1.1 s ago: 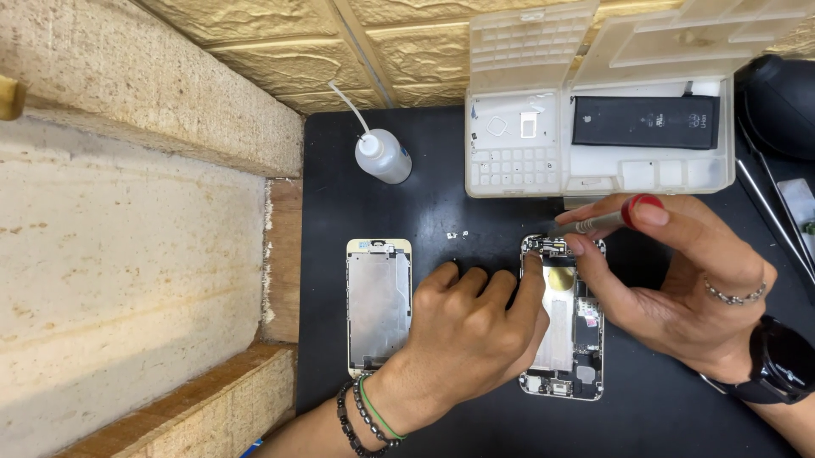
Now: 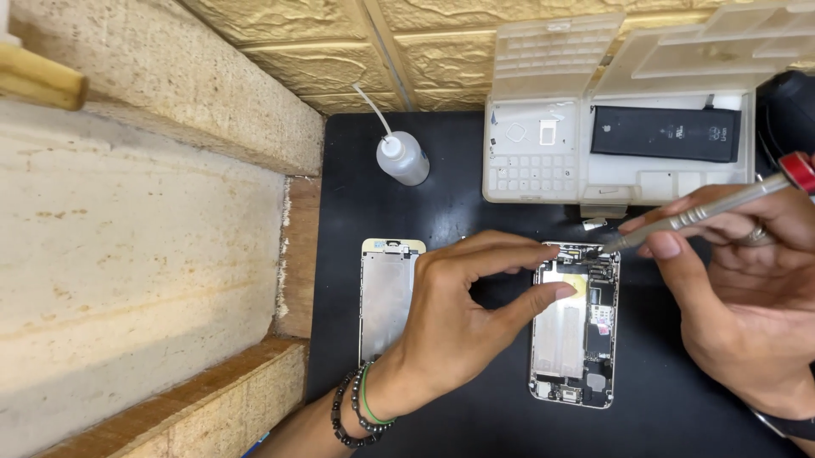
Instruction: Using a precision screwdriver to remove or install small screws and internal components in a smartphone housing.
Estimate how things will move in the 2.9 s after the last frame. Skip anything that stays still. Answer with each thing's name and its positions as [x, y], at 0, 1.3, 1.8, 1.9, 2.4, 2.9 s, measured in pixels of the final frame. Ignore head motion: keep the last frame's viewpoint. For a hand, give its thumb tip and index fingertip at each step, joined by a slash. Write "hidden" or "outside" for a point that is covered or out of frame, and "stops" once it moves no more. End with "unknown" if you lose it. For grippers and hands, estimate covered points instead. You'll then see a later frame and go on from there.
silver precision screwdriver with red cap: [704, 211] [649, 211] [645, 213] [634, 212] [644, 227] [651, 215]
left hand: [569, 288]/[559, 250] [529, 250]/[532, 247] [528, 248]/[532, 247] [528, 249]/[532, 249] [531, 250]/[534, 251] [501, 269]/[486, 282]
right hand: [653, 224]/[676, 222] [613, 224]/[711, 173] [604, 229]/[697, 179] [602, 231]/[687, 177] [608, 242]/[691, 189] [614, 226]/[710, 178]

